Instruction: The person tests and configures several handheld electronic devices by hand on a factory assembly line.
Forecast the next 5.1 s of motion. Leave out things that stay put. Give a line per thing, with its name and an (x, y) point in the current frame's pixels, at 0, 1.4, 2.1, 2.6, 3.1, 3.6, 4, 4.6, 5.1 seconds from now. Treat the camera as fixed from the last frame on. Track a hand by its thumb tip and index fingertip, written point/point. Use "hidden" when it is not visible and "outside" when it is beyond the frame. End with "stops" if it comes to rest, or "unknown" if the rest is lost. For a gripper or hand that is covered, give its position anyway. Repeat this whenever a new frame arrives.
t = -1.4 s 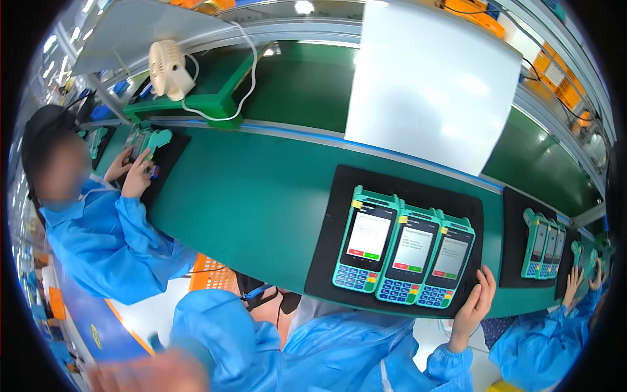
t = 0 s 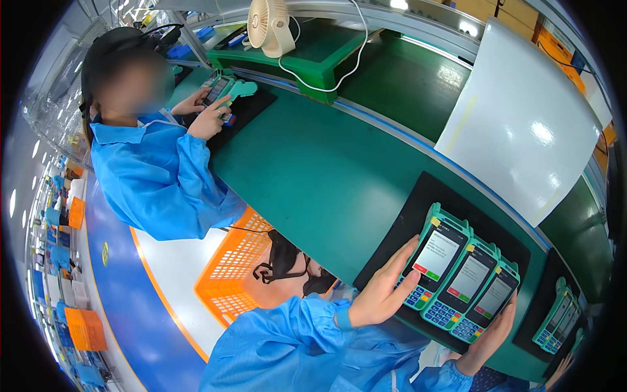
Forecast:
left hand: (417, 273)/(417, 238) (434, 315)/(449, 306) (416, 319)/(434, 309) (434, 315)/(452, 303) (435, 310)/(450, 299) (404, 292)/(416, 278) (373, 258)/(384, 237) (192, 155)/(97, 152) (409, 298)/(439, 237)
right hand: (512, 306)/(512, 287) (487, 314)/(505, 289) (488, 315)/(507, 290) (480, 314)/(503, 289) (483, 313)/(504, 289) (485, 317)/(505, 292) (489, 320)/(506, 296) (500, 315)/(508, 296) (493, 318)/(508, 295)

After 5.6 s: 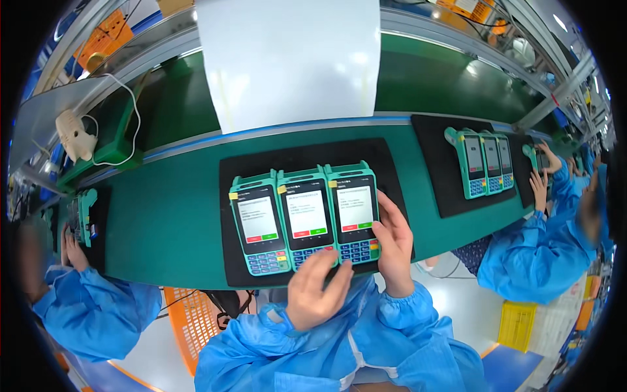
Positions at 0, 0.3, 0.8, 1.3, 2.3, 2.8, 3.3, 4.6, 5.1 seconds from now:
left hand: (342, 274)/(346, 264) (330, 267)/(331, 255) (317, 255)/(315, 239) (271, 255)/(265, 241) (289, 211)/(287, 192) (293, 265)/(296, 247) (327, 258)/(330, 240) (321, 248)/(315, 231) (305, 210)/(304, 196)
right hand: (373, 224)/(377, 193) (370, 224)/(375, 194) (378, 223)/(379, 193) (385, 223)/(382, 196) (380, 197)/(368, 184) (387, 247)/(375, 234) (357, 249)/(343, 237) (366, 238)/(351, 225) (365, 202)/(351, 190)

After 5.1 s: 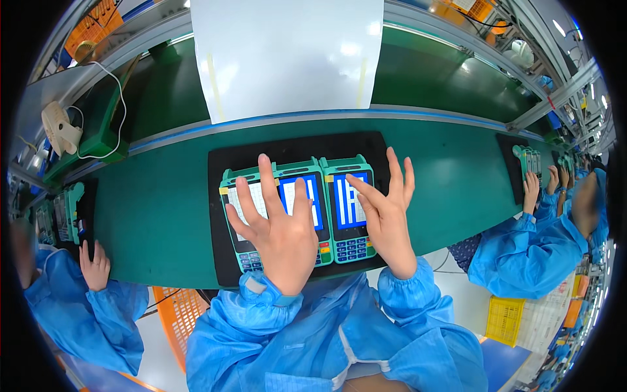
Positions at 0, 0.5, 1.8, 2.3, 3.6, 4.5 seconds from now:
green payment terminal: (248, 216) (248, 216) (248, 216) (269, 217) (341, 199) (341, 199)
green payment terminal: (302, 211) (302, 211) (302, 211) (322, 211) (387, 192) (387, 192)
green payment terminal: (352, 209) (352, 209) (352, 209) (369, 204) (424, 189) (424, 189)
black foam mat: (302, 208) (302, 208) (302, 208) (317, 205) (368, 194) (368, 194)
left hand: (300, 205)/(299, 190) (301, 234)/(298, 220) (269, 240)/(269, 219) (237, 236)/(228, 223) (338, 261)/(321, 220) (340, 262)/(326, 224)
right hand: (362, 197)/(348, 184) (371, 221)/(358, 209) (388, 219)/(377, 201) (400, 204)/(391, 186) (366, 237)/(350, 223) (355, 234)/(338, 221)

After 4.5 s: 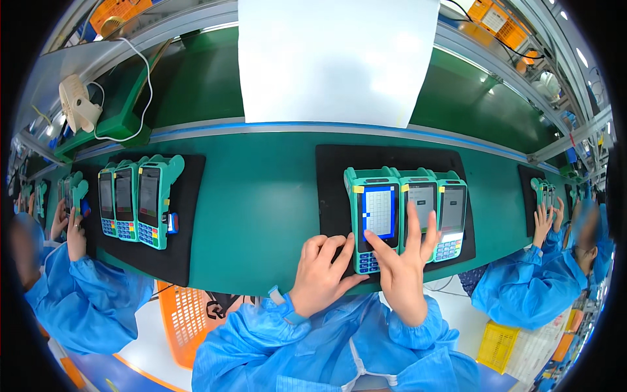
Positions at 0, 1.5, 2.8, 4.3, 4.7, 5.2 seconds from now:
green payment terminal: (376, 220) (376, 220) (376, 220) (480, 199) (492, 200) (492, 200)
green payment terminal: (417, 216) (417, 216) (417, 216) (502, 201) (509, 199) (509, 199)
green payment terminal: (450, 216) (450, 216) (450, 216) (516, 201) (520, 197) (520, 197)
black foam mat: (397, 214) (397, 214) (397, 214) (482, 197) (489, 197) (489, 197)
green payment terminal: (108, 201) (108, 201) (108, 201) (125, 224) (263, 221) (289, 221)
green payment terminal: (125, 201) (125, 201) (125, 201) (150, 215) (317, 217) (345, 217)
green payment terminal: (154, 202) (154, 202) (154, 202) (183, 201) (372, 214) (393, 209)
black foam mat: (148, 216) (148, 216) (148, 216) (175, 217) (306, 227) (324, 228)
left hand: (360, 277)/(353, 239) (356, 274)/(350, 244) (349, 275)/(344, 244) (211, 265)/(216, 255) (385, 293)/(386, 282) (321, 273)/(306, 247)
right hand: (379, 253)/(365, 238) (390, 210)/(380, 193) (373, 232)/(365, 215) (448, 219)/(441, 197) (435, 227)/(431, 207) (425, 197)/(411, 183)

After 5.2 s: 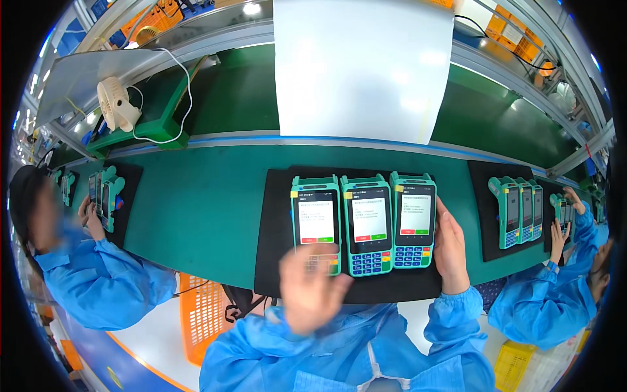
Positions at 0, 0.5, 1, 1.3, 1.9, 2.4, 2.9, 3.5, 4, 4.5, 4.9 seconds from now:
green payment terminal: (316, 225) (302, 235) stops
green payment terminal: (367, 224) (350, 236) stops
green payment terminal: (413, 220) (396, 242) (399, 237) stops
left hand: (342, 276)/(330, 250) (284, 261)/(280, 235) (338, 280)/(339, 261) (353, 274)/(358, 258) (313, 277)/(302, 255) (248, 283)/(254, 248) (306, 280)/(302, 265) (354, 276)/(358, 268) (342, 273)/(346, 261) (328, 260)/(329, 245) (364, 220)/(366, 205)
right hand: (443, 210)/(431, 197) (423, 242)/(416, 221) (413, 254)/(418, 220) (406, 253)/(416, 219) (416, 254)/(420, 222) (424, 253)/(430, 224) (421, 253)/(417, 233) (420, 263)/(411, 253) (423, 263)/(414, 253) (419, 252)/(410, 240) (400, 220)/(390, 205)

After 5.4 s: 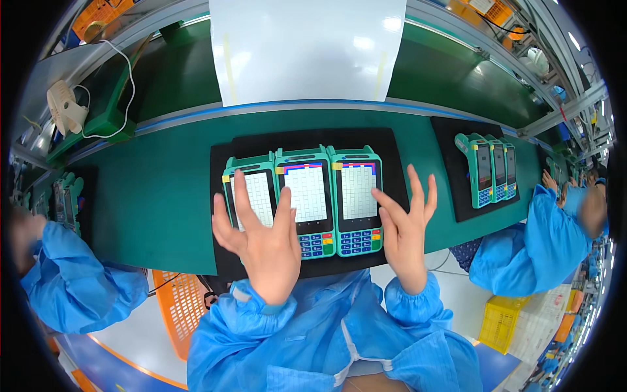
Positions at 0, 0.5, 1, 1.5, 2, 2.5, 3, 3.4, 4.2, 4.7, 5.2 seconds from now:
left hand: (283, 216)/(286, 199) (284, 248)/(292, 229) (323, 232)/(325, 214) (314, 242)/(317, 222) (304, 202)/(311, 182) (299, 189)/(303, 171) (299, 233)/(304, 214) (292, 201)/(296, 182) (304, 217)/(313, 198) (208, 233)/(199, 215) (219, 220)/(207, 206)
right hand: (384, 212)/(372, 196) (382, 234)/(371, 219) (353, 222)/(340, 205) (364, 236)/(350, 219) (358, 193)/(346, 177) (369, 183)/(356, 167) (371, 213)/(358, 198) (377, 191)/(365, 178) (359, 213)/(347, 197) (381, 230)/(368, 216) (383, 227)/(372, 214)

